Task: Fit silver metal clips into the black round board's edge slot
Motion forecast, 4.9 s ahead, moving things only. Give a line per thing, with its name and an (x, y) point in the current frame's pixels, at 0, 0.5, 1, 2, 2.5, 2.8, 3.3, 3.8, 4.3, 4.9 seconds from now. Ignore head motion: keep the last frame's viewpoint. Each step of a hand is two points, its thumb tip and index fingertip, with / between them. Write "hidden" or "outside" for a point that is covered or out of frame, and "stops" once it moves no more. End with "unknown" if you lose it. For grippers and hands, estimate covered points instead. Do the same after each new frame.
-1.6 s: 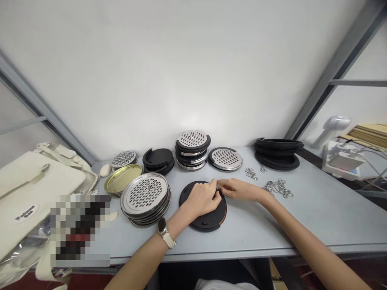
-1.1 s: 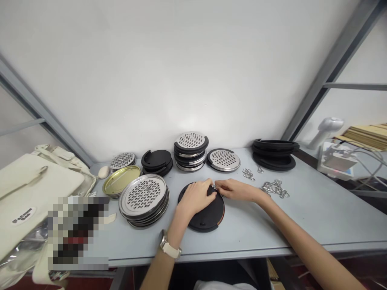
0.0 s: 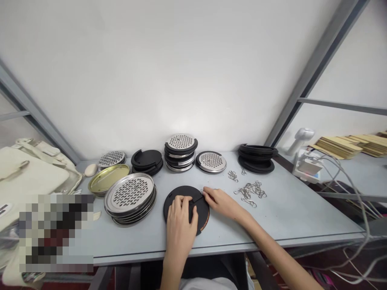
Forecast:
black round board: (186, 211) (187, 217) stops
left hand: (193, 208)/(194, 201) (190, 236)/(199, 223) (192, 239)/(200, 226) (199, 235)/(203, 226) (199, 237)/(202, 228) (199, 238)/(204, 229) (198, 236)/(203, 228) (199, 236)/(203, 229) (200, 236)/(204, 229) (200, 239)/(205, 233)
right hand: (205, 193)/(208, 201) (207, 200)/(210, 208) (208, 199)/(209, 204) (206, 197)/(212, 207) (205, 197)/(211, 206) (205, 198)/(211, 208) (205, 198)/(211, 208) (204, 197)/(207, 206) stops

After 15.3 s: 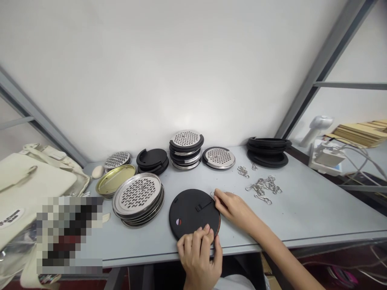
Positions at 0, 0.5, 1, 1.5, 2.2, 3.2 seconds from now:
left hand: (213, 236)/(214, 233) (212, 240)/(216, 237) (203, 238)/(209, 235) (187, 230)/(190, 209) (197, 236)/(197, 212) (205, 237)/(200, 212)

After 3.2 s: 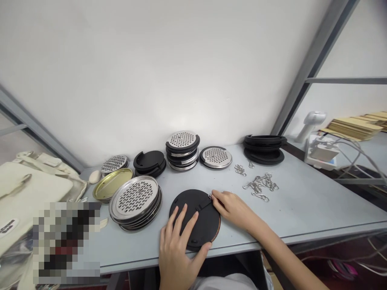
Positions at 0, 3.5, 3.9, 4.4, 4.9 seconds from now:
left hand: (203, 238)/(198, 213) (206, 226)/(207, 223) (205, 208)/(207, 200) (208, 203)/(214, 196) (208, 203)/(214, 195)

